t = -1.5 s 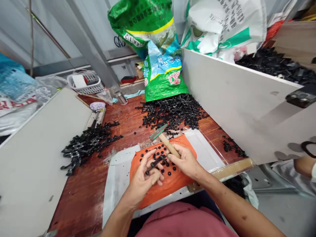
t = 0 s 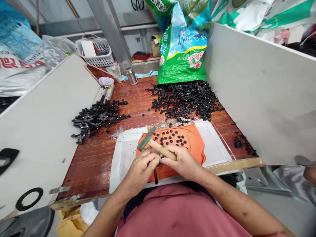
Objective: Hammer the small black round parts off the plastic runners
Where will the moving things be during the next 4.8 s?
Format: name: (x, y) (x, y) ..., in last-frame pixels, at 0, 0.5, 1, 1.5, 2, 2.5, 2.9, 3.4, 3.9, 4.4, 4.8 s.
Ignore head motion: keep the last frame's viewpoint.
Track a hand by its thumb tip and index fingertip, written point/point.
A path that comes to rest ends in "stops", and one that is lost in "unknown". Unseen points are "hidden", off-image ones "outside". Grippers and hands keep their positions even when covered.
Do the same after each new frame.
small hammer with green head and wooden handle: (160, 149) (168, 143) (166, 146) (192, 144) (186, 146) (183, 146) (164, 140) (164, 140) (153, 145) (155, 145) (167, 141)
black plastic runner with round parts: (156, 171) (152, 161) (153, 163) (142, 142) (144, 142) (144, 142) (144, 141) (143, 143) (141, 153) (150, 159) (147, 155)
left hand: (158, 159)/(162, 163) (148, 162)/(149, 149) (155, 161)/(157, 163) (143, 140)/(141, 147) (144, 142)/(143, 147) (145, 142)/(144, 147) (146, 142)/(145, 146) (145, 141)/(143, 146) (141, 143)/(139, 140) (149, 162)/(147, 155) (145, 151)/(149, 157)
right hand: (160, 160)/(162, 160) (162, 157)/(164, 155) (161, 159)/(161, 158) (189, 151)/(187, 149) (184, 152)/(182, 151) (182, 151)/(179, 150) (165, 143)/(159, 133) (164, 143)/(159, 135) (151, 158)/(151, 155) (153, 158)/(153, 158) (164, 152)/(161, 150)

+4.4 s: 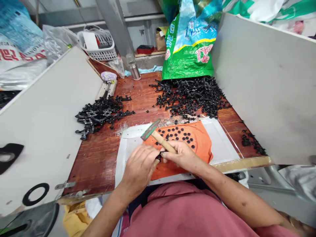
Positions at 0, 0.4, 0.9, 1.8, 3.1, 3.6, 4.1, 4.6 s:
small hammer with green head and wooden handle: (163, 142) (175, 138) (186, 144) (181, 144) (179, 145) (174, 145) (175, 136) (159, 147)
black plastic runner with round parts: (159, 157) (154, 152) (151, 149) (152, 148) (154, 148) (153, 150) (151, 147) (158, 161)
left hand: (157, 160)/(155, 152) (153, 148)/(156, 154) (151, 143)/(147, 153) (154, 144)/(150, 152) (153, 144)/(149, 153) (153, 145)/(149, 154) (153, 144)/(152, 135) (160, 150)/(155, 141)
right hand: (162, 155)/(161, 156) (172, 149)/(169, 147) (187, 150)/(184, 150) (182, 147)/(176, 139) (179, 147)/(172, 138) (177, 148)/(169, 139) (176, 143)/(173, 141) (161, 155)/(162, 157)

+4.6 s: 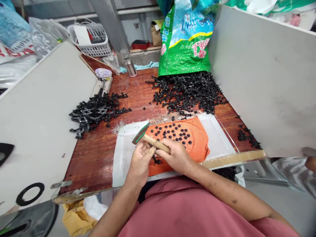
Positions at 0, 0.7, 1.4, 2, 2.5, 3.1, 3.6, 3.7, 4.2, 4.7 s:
small hammer with green head and wooden handle: (156, 143) (161, 141) (192, 142) (184, 143) (178, 143) (182, 137) (186, 145) (185, 146) (186, 145) (181, 147)
black plastic runner with round parts: (155, 157) (152, 165) (155, 147) (156, 149) (156, 148) (154, 148) (160, 152) stops
left hand: (156, 146)/(151, 137) (156, 153)/(160, 148) (151, 137)/(151, 140) (152, 137)/(153, 140) (152, 138)/(153, 140) (151, 138)/(153, 140) (158, 143)/(158, 147) (158, 144)/(158, 147) (157, 144)/(156, 144) (156, 145)/(155, 145)
right hand: (157, 151)/(159, 153) (160, 151)/(161, 153) (191, 150)/(187, 146) (184, 146)/(179, 138) (178, 145)/(172, 134) (185, 142)/(179, 131) (189, 149)/(182, 139) (188, 150)/(181, 140) (185, 149)/(179, 139) (181, 149)/(174, 139)

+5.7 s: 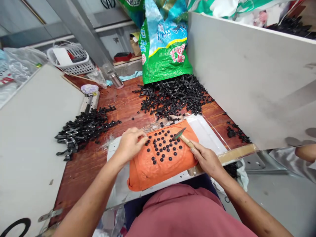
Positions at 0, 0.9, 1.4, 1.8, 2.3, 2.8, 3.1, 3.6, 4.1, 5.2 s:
small hammer with green head and wooden handle: (189, 144) (190, 145) (189, 144) (189, 144) (190, 145) (168, 156) (169, 158) (159, 167) (170, 158) (181, 164)
black plastic runner with round parts: hidden hidden (154, 101) (155, 121) (153, 160) (155, 162) (156, 172) (152, 174) (151, 177) (147, 171)
left hand: (144, 137)/(143, 139) (153, 114)/(158, 111) (157, 102)/(156, 101) (158, 117)/(155, 114) (156, 157)/(153, 152) (157, 164)/(153, 153) (151, 166)/(153, 158) (150, 171)/(154, 167) (148, 173)/(146, 182) (144, 164)/(146, 165)
right hand: (192, 149)/(187, 140) (193, 148)/(186, 141) (193, 148)/(186, 140) (193, 148)/(186, 141) (187, 153)/(184, 150) (167, 171)/(166, 169) (168, 172)/(168, 171) (161, 179)/(164, 182) (168, 170)/(167, 170) (182, 173)/(185, 175)

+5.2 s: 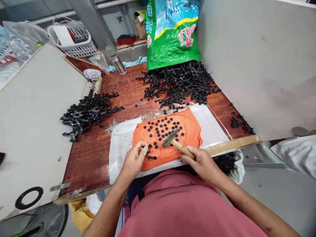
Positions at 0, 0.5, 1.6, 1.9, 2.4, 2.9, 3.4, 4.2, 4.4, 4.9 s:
small hammer with green head and wooden handle: (183, 149) (184, 148) (174, 141) (174, 142) (167, 139) (158, 147) (182, 151) (184, 157) (184, 157) (176, 148)
black plastic runner with round parts: (149, 153) (153, 150) (154, 150) (154, 150) (151, 147) (156, 158) (151, 148) (153, 148) stops
left hand: (147, 147)/(148, 149) (149, 144)/(150, 145) (150, 146)/(151, 145) (150, 146)/(151, 145) (149, 143)/(149, 142) (155, 160)/(160, 157) (149, 150)/(150, 156) (150, 151)/(150, 157) stops
right hand: (183, 157)/(186, 160) (184, 156)/(185, 158) (177, 147)/(169, 137) (176, 147)/(168, 137) (167, 149)/(163, 145) (158, 157)/(158, 158) (187, 155)/(180, 151) (186, 160)/(178, 154) (186, 160)/(178, 154) (179, 152)/(172, 142)

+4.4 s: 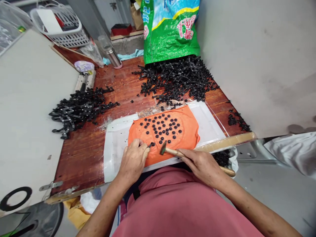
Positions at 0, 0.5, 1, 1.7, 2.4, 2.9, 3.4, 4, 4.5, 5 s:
small hammer with green head and wooden handle: (181, 154) (173, 146) (173, 146) (134, 154) (158, 139) (179, 136) (181, 138) (177, 137) (165, 132) (167, 135)
black plastic runner with round parts: (150, 145) (151, 146) (150, 145) (143, 138) (150, 150) (138, 145) (139, 144) (142, 140) stops
left hand: (147, 148)/(146, 155) (148, 148)/(147, 153) (150, 148)/(148, 153) (141, 136)/(147, 140) (147, 150)/(151, 154) (140, 134)/(140, 140) (141, 133)/(141, 134) (143, 135)/(142, 136) stops
right hand: (183, 157)/(175, 151) (176, 150)/(169, 139) (175, 150)/(167, 140) (140, 166)/(144, 163) (155, 150)/(156, 151) (176, 144)/(173, 143) (179, 145)/(176, 144) (178, 142)/(174, 141) (166, 136)/(160, 126) (166, 138)/(160, 128)

